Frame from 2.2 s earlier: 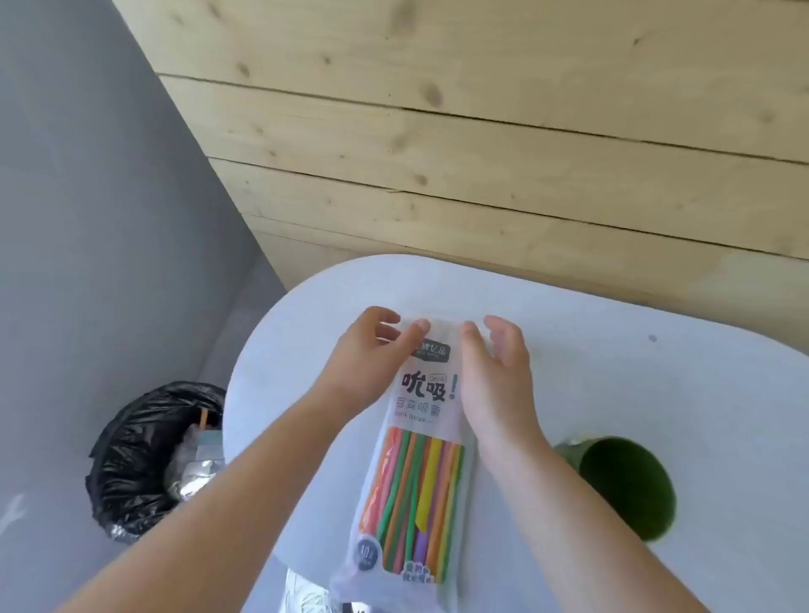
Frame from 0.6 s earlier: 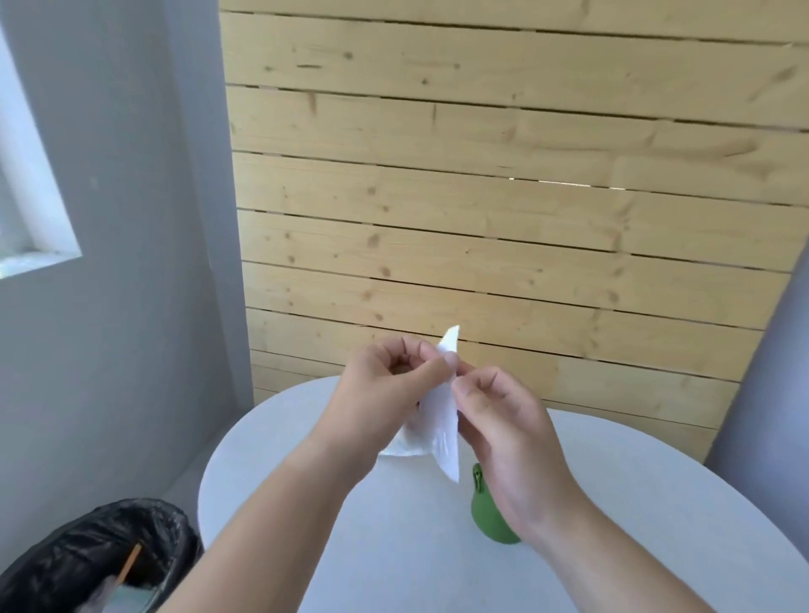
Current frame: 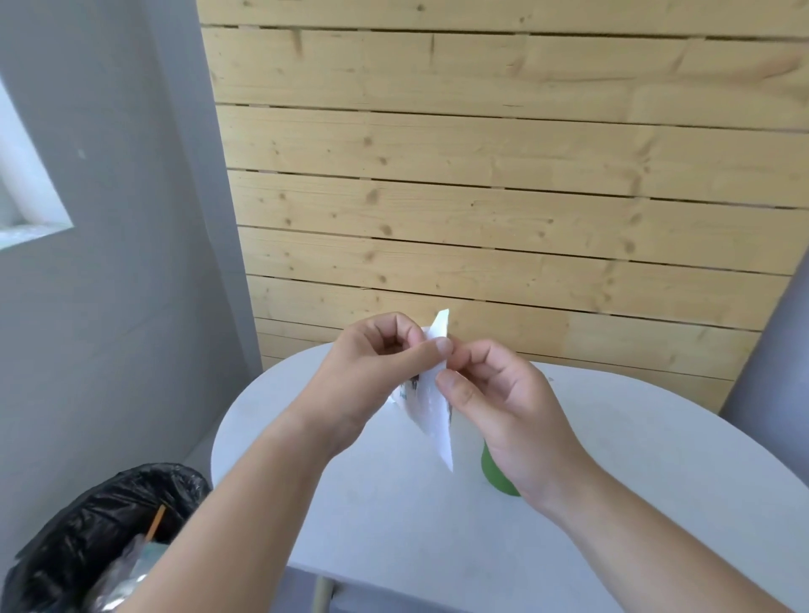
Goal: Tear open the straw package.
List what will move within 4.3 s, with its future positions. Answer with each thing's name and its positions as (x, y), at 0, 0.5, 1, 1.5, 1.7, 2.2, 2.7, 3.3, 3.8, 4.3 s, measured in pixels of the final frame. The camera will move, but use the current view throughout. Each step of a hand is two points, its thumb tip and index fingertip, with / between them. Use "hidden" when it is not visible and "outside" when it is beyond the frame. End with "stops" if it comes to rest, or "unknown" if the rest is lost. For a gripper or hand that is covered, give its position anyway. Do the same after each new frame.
white and clear plastic straw package: (427, 398) (427, 400) (425, 402) (428, 402) (430, 403) (439, 397) (444, 395) (445, 383) (435, 339) (385, 334)
left hand: (454, 346)/(422, 360) (447, 346)/(423, 361) (435, 339)/(412, 366) (432, 342)/(413, 365) (449, 353)/(422, 365) (445, 365)/(443, 376) (449, 358)/(441, 376) (439, 353)/(438, 366) (421, 327)/(445, 423) (363, 294)/(413, 306)
right hand: (442, 379)/(446, 382) (441, 378)/(438, 381) (437, 383)/(435, 384) (441, 378)/(435, 386) (443, 372)/(430, 379) (452, 366)/(438, 381) (460, 359)/(450, 380) (472, 338)/(484, 360) (516, 310)/(512, 328) (483, 339)/(485, 345)

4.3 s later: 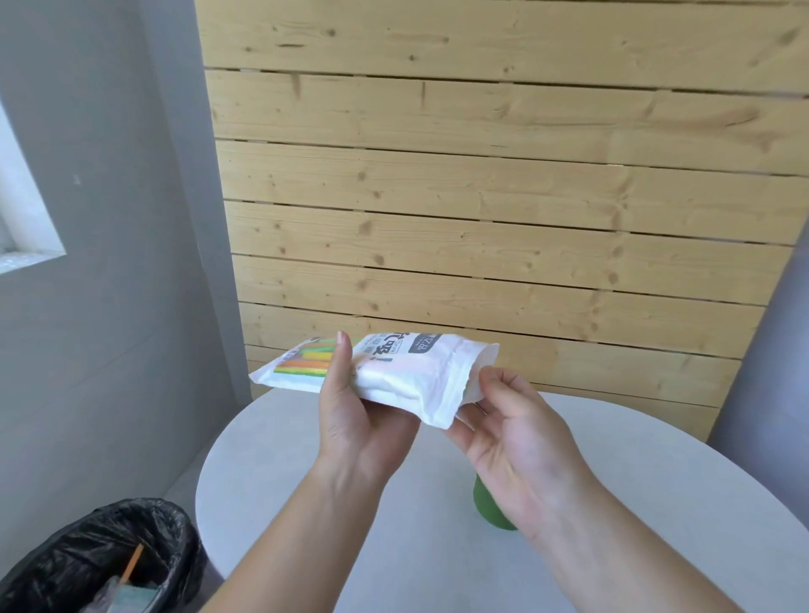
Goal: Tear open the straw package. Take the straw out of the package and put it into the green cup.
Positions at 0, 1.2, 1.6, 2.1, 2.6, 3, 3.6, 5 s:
white and clear plastic straw package: (377, 367) (427, 275) (378, 304) (350, 335) (335, 347) (332, 348) (327, 353) (361, 374)
bunch of orange and pink straws: hidden hidden (515, 413) (510, 402) (504, 388) (509, 388) (521, 394) (613, 437)
left hand: (355, 326)/(405, 337) (484, 303)/(467, 295) (433, 310)/(427, 305) (407, 325)/(403, 326) (390, 327)/(385, 325) (388, 328)/(380, 325) (386, 333)/(378, 331) (415, 361)/(409, 361)
right hand: (472, 372)/(474, 378) (509, 383)/(467, 371) (518, 376)/(489, 400) (507, 382)/(499, 399) (513, 377)/(510, 389) (528, 370)/(530, 391) (544, 375)/(550, 397) (644, 354)/(663, 379)

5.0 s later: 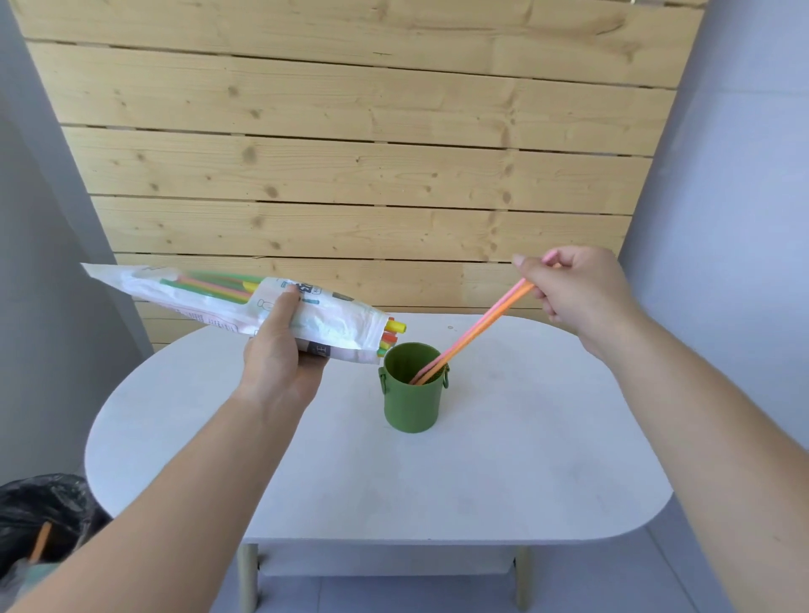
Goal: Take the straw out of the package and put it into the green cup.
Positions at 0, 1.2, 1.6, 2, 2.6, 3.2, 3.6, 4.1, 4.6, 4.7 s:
white and clear plastic straw package: (250, 307) (253, 280) (241, 294) (241, 301) (203, 309) (203, 311) (221, 312) (219, 315) (226, 316) (227, 314)
bunch of orange and pink straws: (478, 326) (447, 314) stops
bunch of yellow, red and green straws: hidden (413, 332) (412, 326) (411, 324) (416, 301) (492, 326) (500, 329) (453, 322) (442, 318) (442, 317)
left hand: (306, 287)/(306, 291) (318, 274)/(320, 278) (300, 276)/(300, 277) (299, 279)/(300, 281) (259, 276)/(271, 278) (262, 279)/(271, 280) (279, 284)/(286, 287) (276, 288)/(284, 291) (283, 289)/(290, 291) (284, 288)/(292, 290)
right hand: (516, 255)/(531, 276) (413, 307)/(403, 341) (424, 317)/(424, 332) (424, 303)/(418, 324) (479, 283)/(482, 298) (561, 294)/(562, 309) (557, 287)/(560, 303) (461, 256)/(476, 267) (455, 270)/(476, 247) (460, 263)/(472, 261)

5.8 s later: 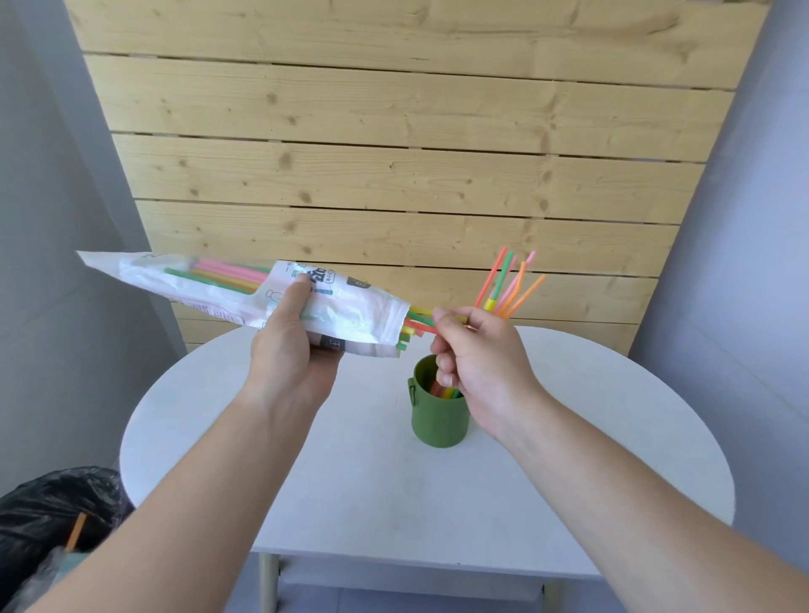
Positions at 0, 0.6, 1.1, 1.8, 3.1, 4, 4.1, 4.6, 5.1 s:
white and clear plastic straw package: (255, 297) (234, 312) (230, 324) (238, 322) (240, 304) (251, 280) (243, 284) (234, 298) (223, 311)
bunch of thin green, red and yellow straws: (422, 320) (436, 297) (475, 306) (532, 339) (469, 301) (469, 301) (469, 301) (469, 301) hidden
bunch of green and pink straws: hidden (401, 323) (395, 331) (404, 330) (416, 317) (413, 342) (412, 332) (410, 323) (411, 312)
left hand: (320, 277)/(322, 275) (292, 282)/(302, 281) (291, 294)/(298, 294) (297, 293)/(307, 292) (296, 274)/(309, 274) (322, 275)/(318, 272) (316, 274)/(312, 273) (302, 277)/(301, 277) (284, 283)/(290, 283)
right hand: (435, 312)/(431, 322) (495, 280)/(492, 289) (560, 282)/(563, 292) (587, 289)/(593, 300) (460, 278)/(451, 331) (409, 319)/(408, 345) (413, 320)/(416, 337) (424, 318)/(426, 326) (441, 304)/(444, 310)

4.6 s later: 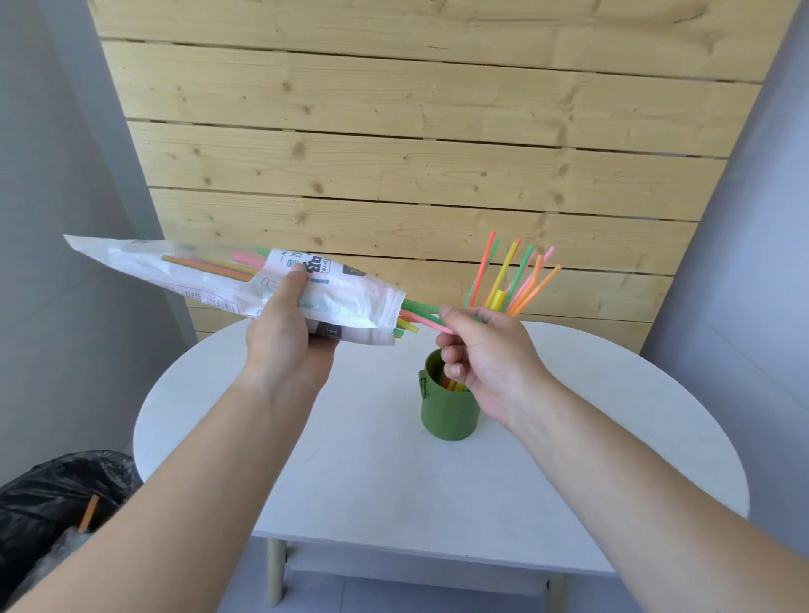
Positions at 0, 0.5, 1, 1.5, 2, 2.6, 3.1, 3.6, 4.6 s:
white and clear plastic straw package: (248, 286) (237, 299) (220, 307) (259, 309) (264, 308) (261, 309) (264, 313) (262, 305) (249, 294)
bunch of green and pink straws: (423, 315) (424, 303) (491, 301) (558, 328) (557, 347) (494, 317) (476, 311) stops
left hand: (316, 267)/(314, 266) (298, 272)/(303, 272) (283, 278)/(287, 277) (320, 286)/(325, 285) (326, 288)/(330, 288) (319, 291)/(325, 288) (320, 292)/(325, 290) (317, 281)/(324, 280) (311, 270)/(309, 273)
right hand: (437, 309)/(439, 318) (455, 296)/(458, 302) (570, 280)/(569, 287) (638, 304)/(635, 308) (617, 313)/(626, 324) (513, 256)/(527, 249) (501, 246)/(528, 219) (472, 246)/(467, 278) (424, 297)/(422, 317)

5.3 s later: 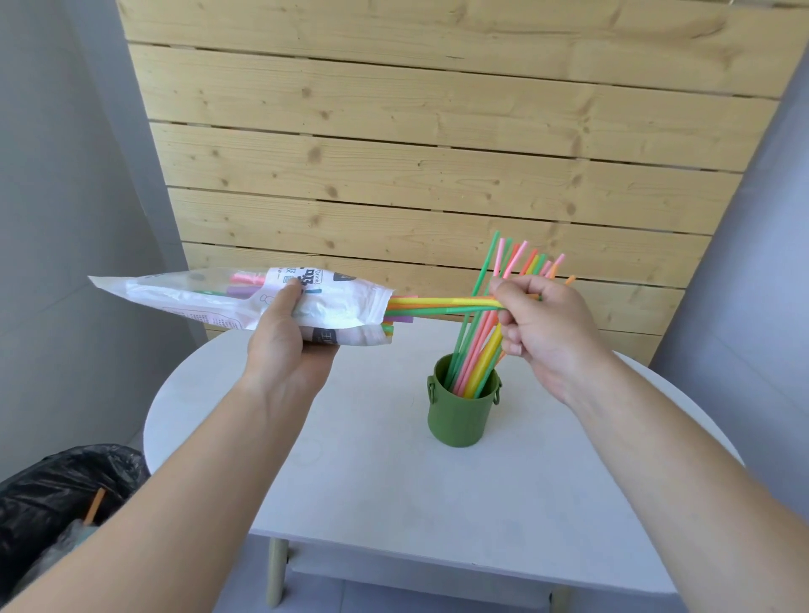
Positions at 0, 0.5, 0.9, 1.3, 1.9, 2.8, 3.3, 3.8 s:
white and clear plastic straw package: (253, 302) (253, 309) (246, 310) (247, 311) (262, 312) (251, 315) (256, 313) (256, 260)
bunch of yellow, orange and green straws: (440, 305) (463, 307) (482, 302) (561, 317) (589, 351) (484, 312) (467, 300) (467, 300)
pair of thick purple and pink straws: (402, 320) (411, 321) (401, 318) (397, 319) (409, 325) (399, 334) (403, 330) (431, 331)
left hand: (310, 279)/(316, 278) (309, 286)/(314, 288) (303, 289)/(304, 291) (305, 289)/(308, 290) (320, 290)/(326, 290) (307, 296)/(314, 296) (311, 290)/(318, 288) (324, 256)/(321, 254)
right hand: (490, 284)/(489, 296) (531, 278)/(537, 292) (562, 265)/(565, 279) (630, 269)/(638, 288) (633, 298)/(641, 315) (479, 254)/(496, 245) (487, 240)/(511, 207) (448, 299)/(418, 336)

